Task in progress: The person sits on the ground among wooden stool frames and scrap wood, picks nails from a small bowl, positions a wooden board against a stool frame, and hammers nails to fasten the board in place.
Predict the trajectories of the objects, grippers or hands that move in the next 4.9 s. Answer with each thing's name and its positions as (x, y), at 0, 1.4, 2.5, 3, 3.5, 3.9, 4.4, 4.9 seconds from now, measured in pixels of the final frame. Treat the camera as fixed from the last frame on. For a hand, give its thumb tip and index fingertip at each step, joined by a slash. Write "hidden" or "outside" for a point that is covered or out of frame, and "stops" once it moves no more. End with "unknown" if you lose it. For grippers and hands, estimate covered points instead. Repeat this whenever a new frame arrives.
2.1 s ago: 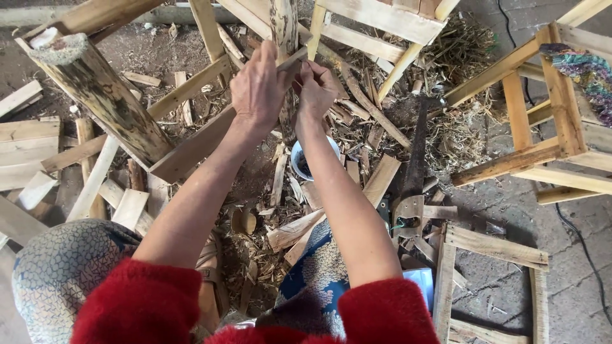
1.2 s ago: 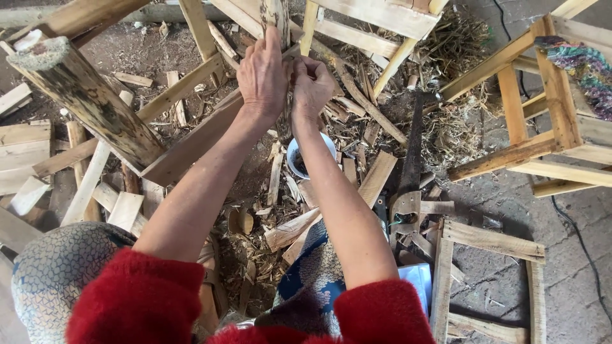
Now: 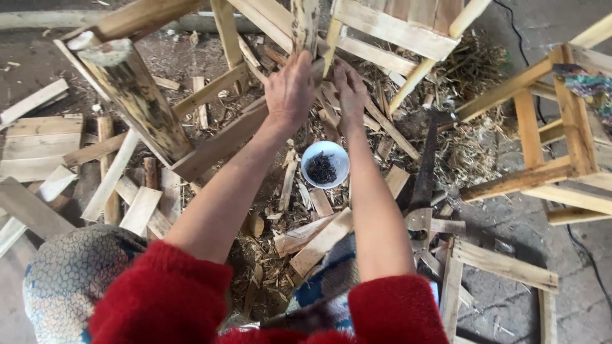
wooden stool frame with log legs: (206, 81) (214, 83) (199, 96) (174, 124) (172, 150) (164, 128) (164, 129) (168, 120)
left hand: (307, 70)/(305, 67) (291, 103)/(291, 84) (154, 130)/(136, 120) (87, 112)/(72, 98) (81, 83)/(87, 94) (89, 67)/(93, 82) (106, 63)/(110, 79) (112, 33)/(119, 52)
right hand: (341, 69)/(336, 65) (321, 76)/(308, 72) (290, 50)/(299, 47) (287, 38)/(301, 32) (278, 29)/(277, 25) (256, 6)/(269, 12) (258, 17)/(271, 33) (257, 37)/(261, 47)

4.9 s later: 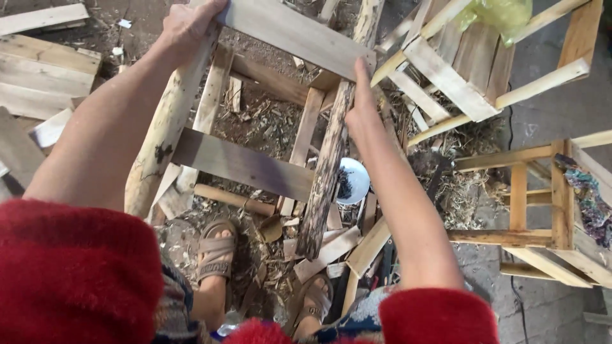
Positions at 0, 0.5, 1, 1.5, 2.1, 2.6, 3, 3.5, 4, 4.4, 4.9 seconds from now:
wooden stool frame with log legs: (258, 115) (268, 103) (266, 100) (268, 108) (272, 112) (277, 131) (278, 136) (302, 125) (291, 125) stops
thin nail-like sliver: hidden hidden hidden hidden (368, 198) (365, 203) (366, 198) (384, 191) (405, 182) (412, 106) (400, 140)
left hand: (220, 2)/(211, 20) (242, 10)/(231, 31) (237, 28)/(231, 42) (308, 93)/(300, 96) (339, 144)/(313, 155) (333, 196)/(302, 197) (331, 201)/(298, 199) (362, 99)/(363, 89) (374, 100)/(360, 104) stops
right hand: (362, 58)/(350, 63) (351, 81)/(341, 94) (348, 130)/(331, 144) (383, 173)/(381, 168) (363, 203)/(361, 205) (361, 210)/(359, 209) (352, 196)/(349, 196) (353, 193)/(351, 193) (405, 177)/(403, 176) (413, 105)/(412, 103) (404, 138)/(404, 136)

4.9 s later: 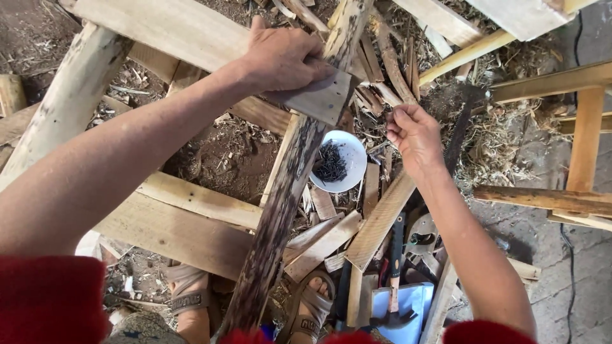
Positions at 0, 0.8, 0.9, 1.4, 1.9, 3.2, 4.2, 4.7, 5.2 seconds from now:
wooden stool frame with log legs: (191, 153) (193, 147) (194, 147) (193, 150) (192, 147) (202, 141) (206, 141) (195, 144) (197, 148)
thin nail-like sliver: (390, 115) (389, 123) (390, 123) (383, 84) (362, 76) (410, 157) (411, 163) (408, 175) (404, 156)
left hand: (331, 68)/(308, 74) (328, 72)/(310, 77) (329, 69)/(313, 75) (330, 68)/(317, 73) (332, 71)/(311, 75) (327, 67)/(306, 71) (325, 69)/(305, 73) (323, 60)/(304, 72) (315, 30)/(295, 61)
right hand: (396, 110)/(396, 108) (398, 118)/(398, 115) (398, 120)/(397, 116) (393, 75)/(393, 73) (369, 71)/(370, 69) (415, 150)/(416, 149) (415, 161)/(418, 157) (412, 169)/(415, 166) (410, 157)/(413, 152)

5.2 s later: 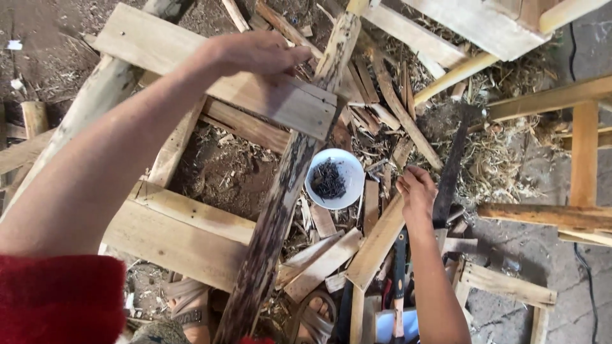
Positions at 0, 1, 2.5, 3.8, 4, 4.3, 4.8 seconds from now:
wooden stool frame with log legs: (196, 162) (197, 164) outside outside outside outside outside
thin nail-like sliver: (400, 172) (384, 166) (260, 215) outside outside outside outside
left hand: (304, 56)/(288, 84) (274, 77)/(281, 68) (102, 258)/(118, 234) outside outside outside outside
right hand: (406, 172)/(409, 168) (389, 162)/(392, 158) (280, 222)/(296, 216) outside outside outside outside

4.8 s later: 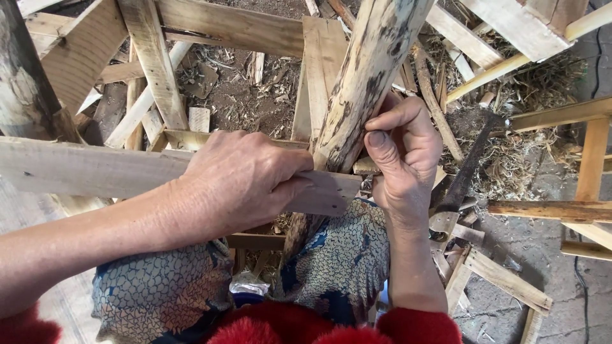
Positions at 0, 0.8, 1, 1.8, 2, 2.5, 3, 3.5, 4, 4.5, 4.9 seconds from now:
wooden stool frame with log legs: (212, 129) (205, 130) (205, 129) (197, 129) (193, 130) (193, 132) (200, 132) (237, 124) (229, 135) (265, 135) (281, 146)
thin nail-like sliver: (365, 130) (362, 203) (368, 189) (346, 181) (343, 182) (342, 180) hidden hidden hidden hidden hidden
left hand: (302, 181)/(303, 174) (304, 187)/(317, 172) (305, 188)/(319, 171) (302, 187)/(309, 173) (301, 183)/(306, 174) (298, 186)/(304, 172) (308, 180)/(316, 170) (311, 132)/(324, 126) (312, 145)/(322, 133) (300, 131)/(306, 120) (295, 143)/(302, 137)
right hand: (368, 131)/(376, 131) (374, 215)/(388, 219) (359, 202)/(370, 207) (341, 182)/(353, 179) (338, 183)/(351, 178) (339, 181)/(350, 178) (443, 191)/(446, 190) (441, 219)/(439, 220) (396, 231)/(395, 232) (394, 232)/(394, 232) (380, 204)/(381, 204)

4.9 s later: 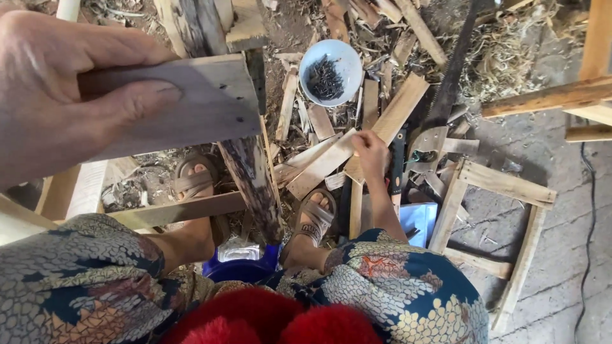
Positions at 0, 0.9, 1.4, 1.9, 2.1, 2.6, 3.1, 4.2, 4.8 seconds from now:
wooden stool frame with log legs: (143, 105) (112, 125) (72, 89) (78, 65) (88, 45) (113, 19) (131, 10) (133, 7) (96, 8)
narrow dark wood scrap: hidden hidden hidden hidden hidden outside outside (297, 13) hidden
left hand: (160, 96)/(177, 83) (172, 76)/(177, 48) (198, 54)/(211, 54) (172, 80)/(189, 71) (176, 99)/(192, 88) (175, 156)/(183, 156) (179, 163)/(190, 144) (176, 158)/(191, 129) (192, 130)/(199, 118)
right hand: (354, 138)/(356, 137) (294, 125)/(293, 122) (345, 52)/(346, 51) unknown

